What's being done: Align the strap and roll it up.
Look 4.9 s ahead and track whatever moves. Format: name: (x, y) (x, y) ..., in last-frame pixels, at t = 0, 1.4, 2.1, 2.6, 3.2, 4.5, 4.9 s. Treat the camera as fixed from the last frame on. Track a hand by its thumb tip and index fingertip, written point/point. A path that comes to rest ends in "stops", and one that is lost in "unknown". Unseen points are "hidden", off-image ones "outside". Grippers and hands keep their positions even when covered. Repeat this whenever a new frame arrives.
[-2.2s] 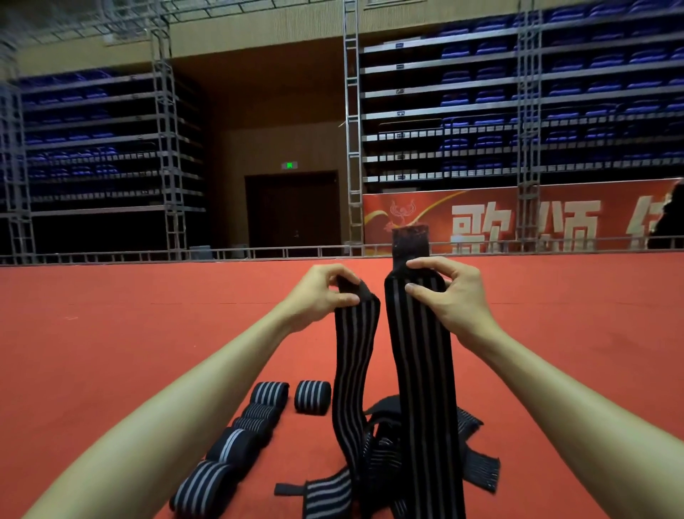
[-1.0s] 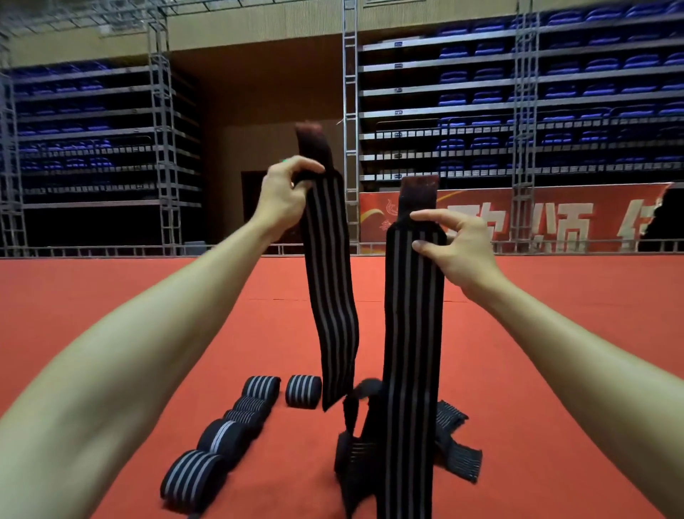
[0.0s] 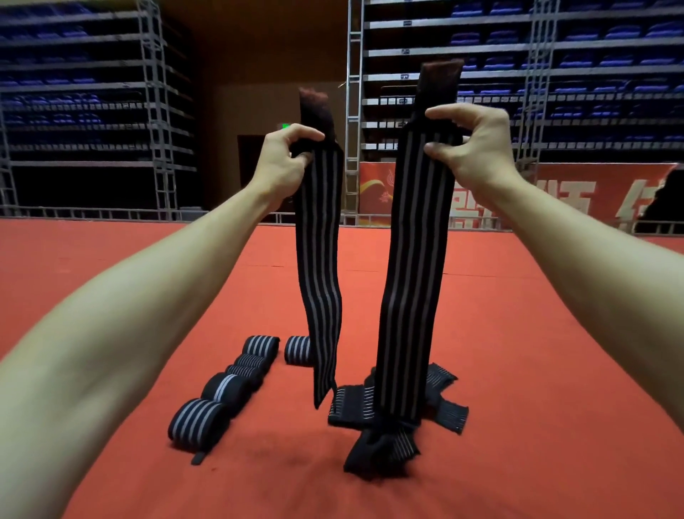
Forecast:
black wrist wrap with wide grey stripes: (413, 262) (371, 297) (372, 294) (370, 295) (370, 301) stops
black wrist wrap with wide grey stripes: (318, 257) (332, 294) (346, 289) (346, 296) (346, 302) stops
left hand: (308, 155)/(324, 139) (336, 174)/(350, 162) (343, 151)/(357, 152) (354, 163)/(356, 163) (360, 156)/(361, 160) (361, 157)/(352, 145) (361, 154)/(362, 156)
right hand: (422, 150)/(425, 113) (373, 175)/(370, 141) (373, 182)/(370, 157) (369, 176)/(370, 153) (370, 177)/(374, 158) (366, 183)/(388, 178) (364, 182)/(377, 167)

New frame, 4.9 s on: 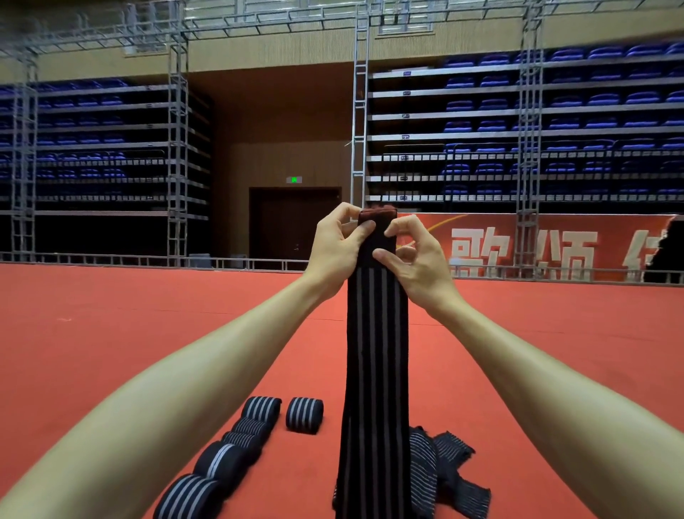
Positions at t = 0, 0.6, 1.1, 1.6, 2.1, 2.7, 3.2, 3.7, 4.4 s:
black wrist wrap with wide grey stripes: (378, 375) (377, 377) (375, 369) (382, 355) (377, 354) (366, 377) (335, 435) (326, 477) outside
black wrist wrap with wide grey stripes: (353, 375) (352, 377) (353, 369) (368, 355) (364, 354) (353, 377) (325, 435) (315, 477) outside
left hand: (369, 223)/(370, 225) (361, 221)/(359, 221) (376, 289)/(366, 238) (384, 417)/(377, 340) (361, 441)/(367, 380) (345, 495)/(351, 428) outside/(326, 494) outside (311, 468)/(312, 470)
right hand: (372, 249)/(385, 237) (370, 254)/(374, 235) (376, 239)/(385, 219) (395, 219)/(404, 198) (395, 228)/(404, 208) (381, 254)/(388, 235) (339, 310)/(344, 292) (330, 366)/(332, 349) (328, 432)/(331, 414)

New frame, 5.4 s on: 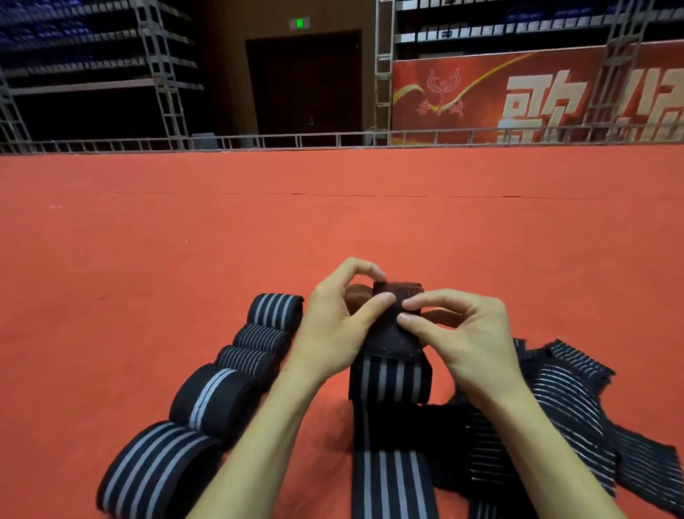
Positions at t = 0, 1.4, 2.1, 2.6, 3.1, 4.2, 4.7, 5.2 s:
black wrist wrap with wide grey stripes: (390, 396) (394, 394) (392, 395) (390, 391) (397, 385) (400, 371) (399, 364) (399, 363)
black wrist wrap with wide grey stripes: (379, 396) (384, 394) (382, 394) (380, 390) (387, 384) (390, 370) (389, 364) (389, 362)
left hand: (390, 293)/(386, 280) (405, 289)/(400, 297) (401, 294)/(404, 285) (390, 287)/(406, 280) (407, 288)/(415, 275) (397, 283)/(401, 270) (402, 282)/(408, 260) (412, 274)/(417, 279)
right hand: (397, 317)/(403, 307) (407, 301)/(411, 293) (412, 296)/(411, 288) (407, 292)/(405, 281) (409, 291)/(411, 279) (420, 279)/(401, 278) (414, 280)/(406, 267) (404, 291)/(411, 269)

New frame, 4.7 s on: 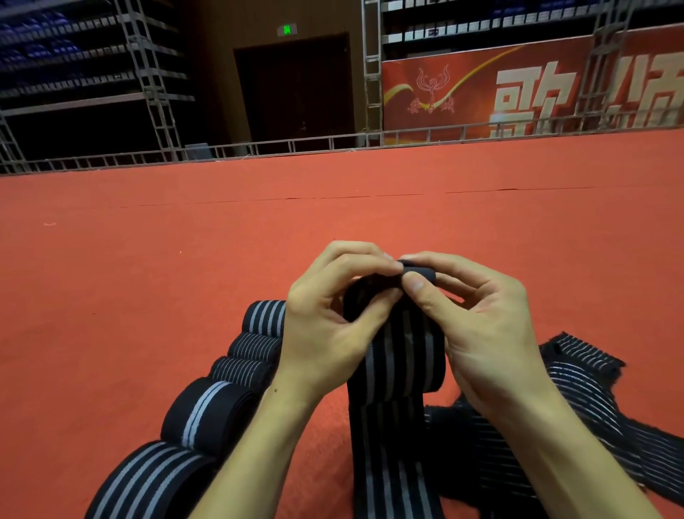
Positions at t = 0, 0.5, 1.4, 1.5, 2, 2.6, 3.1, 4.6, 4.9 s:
black wrist wrap with wide grey stripes: (395, 369) (397, 367) (392, 364) (396, 363) (407, 358) (403, 354) (393, 350) (408, 344) (402, 345)
black wrist wrap with wide grey stripes: (385, 369) (386, 368) (383, 364) (385, 364) (400, 358) (395, 354) (387, 350) (399, 344) (395, 345)
left hand: (395, 280)/(400, 257) (405, 271)/(411, 277) (397, 278)/(394, 273) (403, 286)/(399, 274) (416, 322)/(419, 278) (404, 310)/(400, 242) (381, 294)/(386, 260) (401, 300)/(388, 256) (394, 301)/(387, 256)
right hand: (407, 277)/(397, 265) (398, 290)/(404, 267) (390, 292)/(388, 267) (390, 281)/(388, 272) (411, 313)/(412, 260) (393, 293)/(403, 242) (416, 263)/(401, 269) (408, 302)/(404, 252) (410, 285)/(395, 255)

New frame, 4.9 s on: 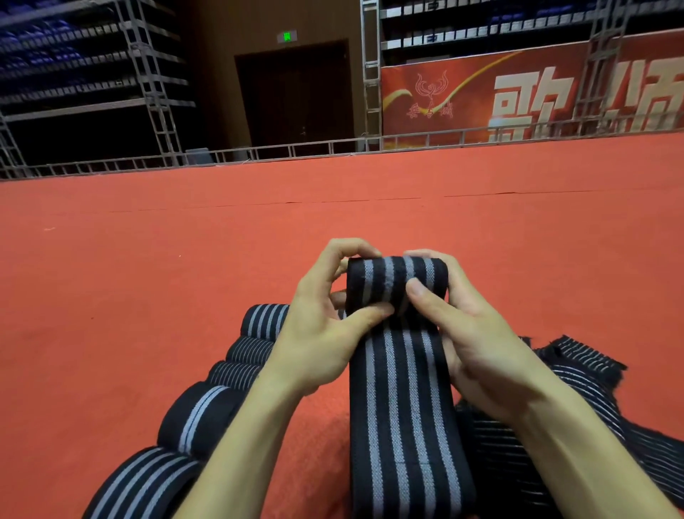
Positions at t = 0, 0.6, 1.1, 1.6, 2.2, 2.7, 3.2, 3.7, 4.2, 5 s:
black wrist wrap with wide grey stripes: (400, 348) (399, 351) (398, 343) (399, 337) (399, 326) (408, 336) (403, 307) (404, 306) (390, 327) (321, 359)
black wrist wrap with wide grey stripes: (393, 348) (393, 351) (392, 343) (399, 337) (394, 326) (405, 336) (398, 307) (402, 306) (388, 327) (321, 359)
left hand: (392, 304)/(384, 259) (400, 279)/(399, 268) (396, 304)/(384, 257) (403, 320)/(388, 265) (393, 311)/(379, 244) (409, 317)/(408, 273) (405, 323)/(388, 250) (397, 289)/(389, 276) (380, 350)/(377, 298) (322, 366)/(310, 330)
right hand: (407, 287)/(393, 258) (412, 316)/(409, 275) (399, 315)/(408, 252) (401, 287)/(403, 270) (409, 309)/(405, 258) (404, 315)/(411, 271) (397, 305)/(405, 255) (401, 345)/(412, 280) (384, 363)/(394, 300) (316, 394)/(326, 339)

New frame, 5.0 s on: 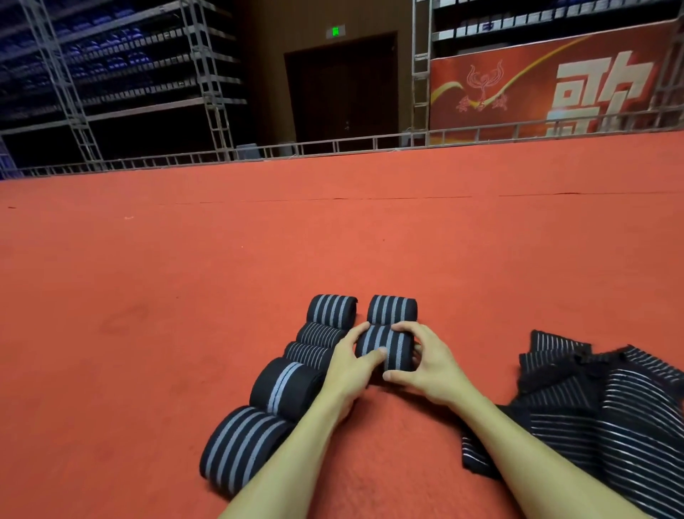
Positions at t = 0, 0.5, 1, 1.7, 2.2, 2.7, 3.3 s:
black wrist wrap with wide grey stripes: (386, 347) (389, 345) (386, 345) (385, 346) (389, 349) (401, 359) (401, 359)
black wrist wrap with wide grey stripes: (386, 347) (389, 345) (386, 345) (385, 346) (389, 349) (401, 359) (401, 359)
black elastic strap with thin stripes: (588, 433) (588, 433) (588, 433) (588, 433) (588, 433) outside outside
left hand: (385, 353)/(373, 320) (385, 339)/(370, 315) (385, 338)/(380, 318) (385, 324)/(387, 304) (400, 325)/(400, 316) (500, 448)/(497, 413) (581, 484)/(560, 417)
right hand: (381, 377)/(389, 329) (386, 352)/(391, 325) (384, 346)/(387, 324) (381, 335)/(392, 300) (420, 337)/(422, 316) (577, 437)/(570, 403) (612, 481)/(599, 439)

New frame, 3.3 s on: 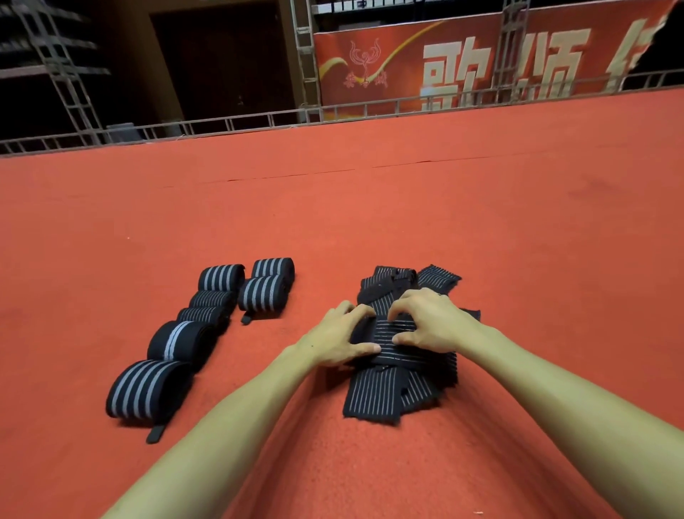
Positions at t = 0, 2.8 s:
black elastic strap with thin stripes: (393, 342) (306, 363)
black elastic strap with thin stripes: (433, 364) (455, 338)
left hand: (379, 345)/(373, 313) (255, 338)/(284, 325)
right hand: (387, 336)/(386, 317) (470, 326)/(442, 319)

